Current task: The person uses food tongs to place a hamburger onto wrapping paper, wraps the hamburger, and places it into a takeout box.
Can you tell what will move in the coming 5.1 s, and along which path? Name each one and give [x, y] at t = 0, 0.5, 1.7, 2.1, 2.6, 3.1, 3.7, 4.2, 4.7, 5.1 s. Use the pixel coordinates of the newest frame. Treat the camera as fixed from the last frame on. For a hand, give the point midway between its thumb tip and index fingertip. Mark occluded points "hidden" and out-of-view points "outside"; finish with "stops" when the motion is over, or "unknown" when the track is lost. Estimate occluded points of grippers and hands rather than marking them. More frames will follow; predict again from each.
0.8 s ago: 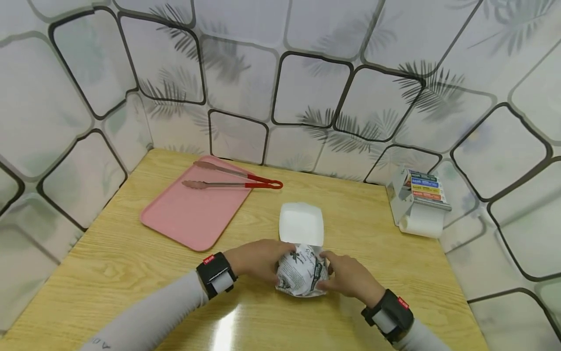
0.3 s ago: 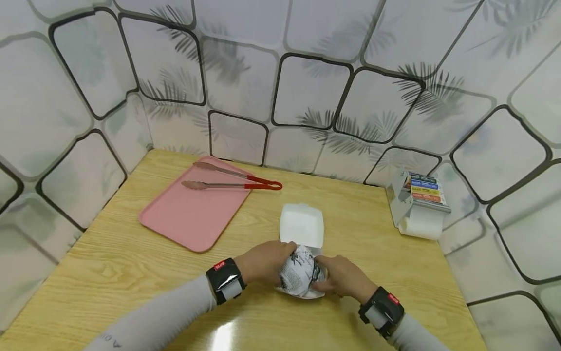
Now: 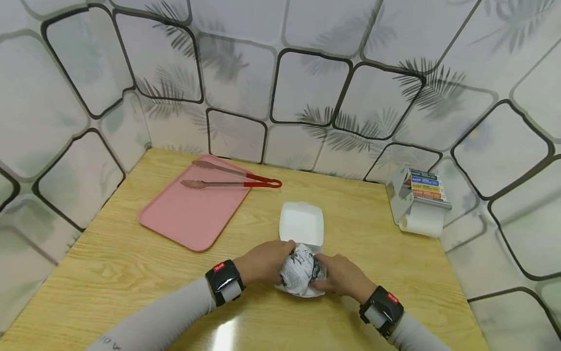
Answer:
white and green clamshell takeout box: [302, 238] [302, 238] [299, 241] [298, 260] [294, 260] [290, 254] [289, 253] stops
left hand: [287, 268] [287, 265] [281, 209] [280, 243] [280, 259] [277, 243] [278, 242] [277, 240] [280, 239] [282, 244]
right hand: [312, 275] [311, 277] [318, 221] [321, 254] [313, 263] [306, 250] [304, 240] [304, 236] [299, 239] [297, 241]

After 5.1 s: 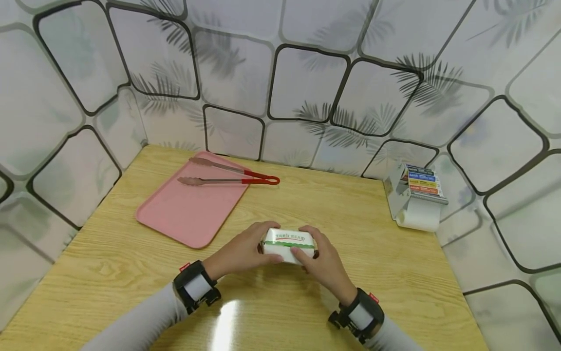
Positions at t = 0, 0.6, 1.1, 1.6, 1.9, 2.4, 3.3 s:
white and green clamshell takeout box: [288, 246] [288, 245] [287, 248] [285, 252] [285, 256] stops
left hand: [281, 241] [280, 240] [279, 243] [277, 245] [276, 249] [274, 267] [274, 268]
right hand: [295, 237] [296, 235] [292, 237] [297, 244] [296, 250] [290, 272] [297, 268]

